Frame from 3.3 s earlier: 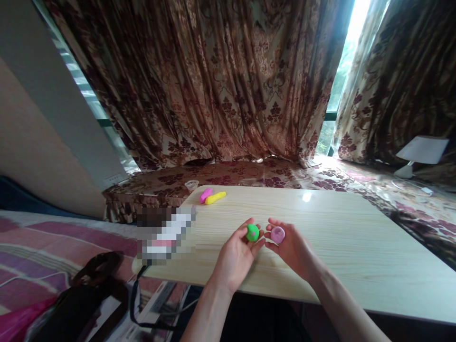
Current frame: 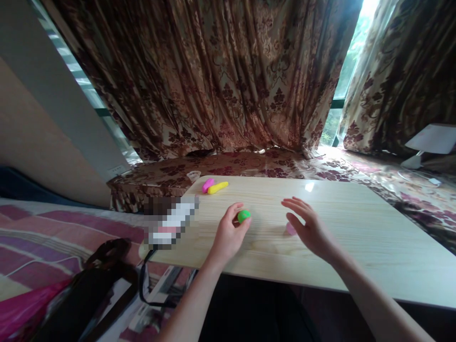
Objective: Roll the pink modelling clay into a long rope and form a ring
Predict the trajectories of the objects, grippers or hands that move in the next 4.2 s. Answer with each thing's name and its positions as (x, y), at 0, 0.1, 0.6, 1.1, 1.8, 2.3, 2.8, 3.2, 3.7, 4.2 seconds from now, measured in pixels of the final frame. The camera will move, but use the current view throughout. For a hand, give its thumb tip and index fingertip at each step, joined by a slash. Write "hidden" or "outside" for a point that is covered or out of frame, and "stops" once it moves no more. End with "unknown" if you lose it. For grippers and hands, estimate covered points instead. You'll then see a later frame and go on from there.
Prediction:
light pink modelling clay: (291, 228) (291, 228) (277, 228) (270, 233) (268, 240) (272, 240) (269, 237) (271, 237) (272, 237) (274, 240)
left hand: (252, 222)/(247, 207) (250, 218)/(247, 208) (261, 230)/(261, 214) (274, 241)/(272, 224) (272, 238)/(277, 236) (272, 238)/(280, 237) (271, 235)/(277, 230) (270, 235)/(277, 229) (270, 240)/(276, 233) (272, 237)/(280, 238)
right hand: (287, 218)/(280, 206) (293, 224)/(287, 212) (279, 228)/(272, 222) (276, 231)/(265, 226) (269, 249)/(262, 234) (271, 249)/(263, 237) (271, 249)/(264, 230) (275, 245)/(266, 228) (275, 243)/(269, 242) (277, 243)/(271, 246)

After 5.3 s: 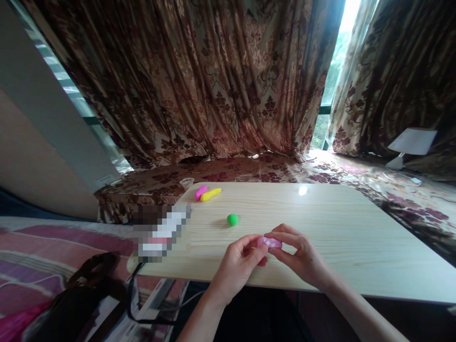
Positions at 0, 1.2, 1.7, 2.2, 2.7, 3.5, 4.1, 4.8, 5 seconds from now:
left hand: (267, 245)/(270, 240) (266, 247)/(276, 253) (271, 254)/(272, 237) (266, 246)/(273, 242) (264, 247)/(269, 240) (267, 253)/(270, 242) (268, 252)/(271, 239) (268, 257)/(271, 241) (266, 255)/(270, 248)
right hand: (271, 250)/(263, 244) (273, 260)/(266, 244) (274, 254)/(270, 251) (274, 253)/(268, 242) (276, 254)/(267, 240) (274, 259)/(266, 245) (274, 251)/(269, 248) (274, 257)/(263, 245) (274, 263)/(265, 246)

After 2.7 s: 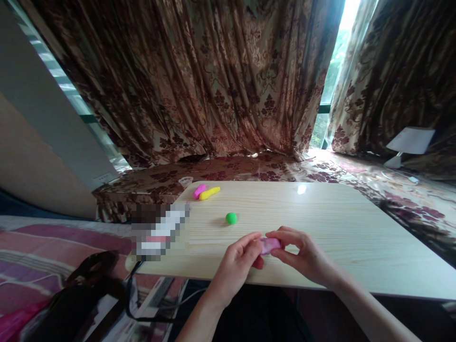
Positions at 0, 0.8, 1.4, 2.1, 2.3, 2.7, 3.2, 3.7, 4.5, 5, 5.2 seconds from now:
left hand: (262, 245)/(267, 238) (265, 251)/(268, 240) (266, 250)/(269, 238) (266, 255)/(269, 239) (264, 253)/(268, 246) (267, 249)/(272, 257) (265, 249)/(270, 241) (265, 248)/(269, 251) (266, 251)/(269, 240) (263, 244)/(268, 239) (261, 242)/(267, 245)
right hand: (274, 252)/(265, 239) (272, 256)/(264, 243) (272, 249)/(267, 246) (272, 255)/(261, 243) (272, 261)/(263, 244) (270, 260)/(261, 246) (276, 251)/(268, 241) (277, 250)/(266, 245) (276, 249)/(270, 248) (270, 248)/(263, 242) (271, 245)/(263, 239)

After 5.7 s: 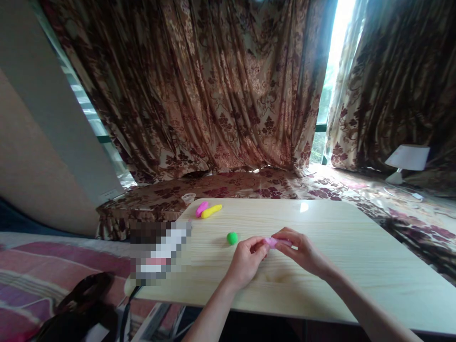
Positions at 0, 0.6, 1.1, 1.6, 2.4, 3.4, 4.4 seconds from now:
left hand: (270, 244)/(274, 244) (264, 248)/(264, 242) (264, 249)/(267, 240) (271, 253)/(276, 252) (270, 253)/(275, 247) (268, 253)/(271, 248) (270, 254)/(272, 243)
right hand: (277, 245)/(272, 244) (271, 255)/(265, 239) (272, 249)/(267, 244) (276, 256)/(270, 252) (279, 253)/(273, 252) (287, 246)/(277, 241) (284, 249)/(277, 247)

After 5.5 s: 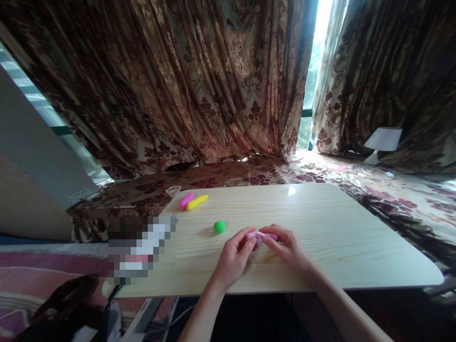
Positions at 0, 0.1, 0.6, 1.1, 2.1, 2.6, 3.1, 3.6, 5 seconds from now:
left hand: (255, 239)/(258, 230) (254, 238)/(257, 229) (255, 241)/(257, 237) (255, 240)/(257, 232) (256, 241)/(260, 236) (288, 243)/(281, 227) (287, 228)/(272, 213) (284, 225)/(270, 212) (262, 241)/(262, 235)
right hand: (264, 237)/(259, 234) (265, 236)/(259, 235) (264, 240)/(259, 235) (263, 242)/(259, 232) (267, 237)/(258, 235) (303, 234)/(295, 226) (305, 231)/(298, 226) (306, 231)/(298, 227) (296, 232)/(291, 224)

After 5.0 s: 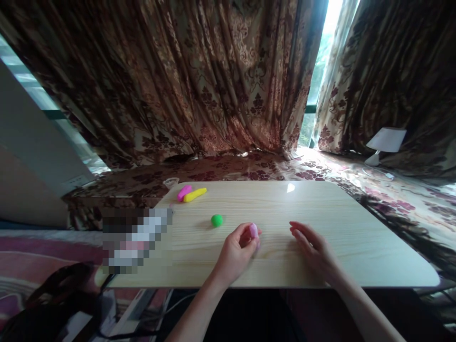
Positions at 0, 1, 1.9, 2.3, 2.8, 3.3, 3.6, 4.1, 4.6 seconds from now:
light pink modelling clay: (254, 234) (258, 232) (253, 233) (254, 234) (255, 236) (261, 246) (259, 247) (258, 249) (258, 255)
left hand: (260, 236)/(260, 230) (262, 238)/(265, 244) (252, 235)/(247, 227) (253, 237)/(252, 228) (256, 238)/(256, 231) (255, 249)/(261, 244) (255, 249)/(257, 240) (229, 233)/(232, 226) (228, 234)/(232, 227)
right hand: (295, 228)/(290, 220) (234, 203)/(236, 194) (262, 238)/(257, 228) (266, 241)/(260, 227) (266, 245)/(260, 230) (274, 248)/(268, 236) (258, 212)/(255, 203) (257, 218)/(255, 207) (257, 222)/(256, 210)

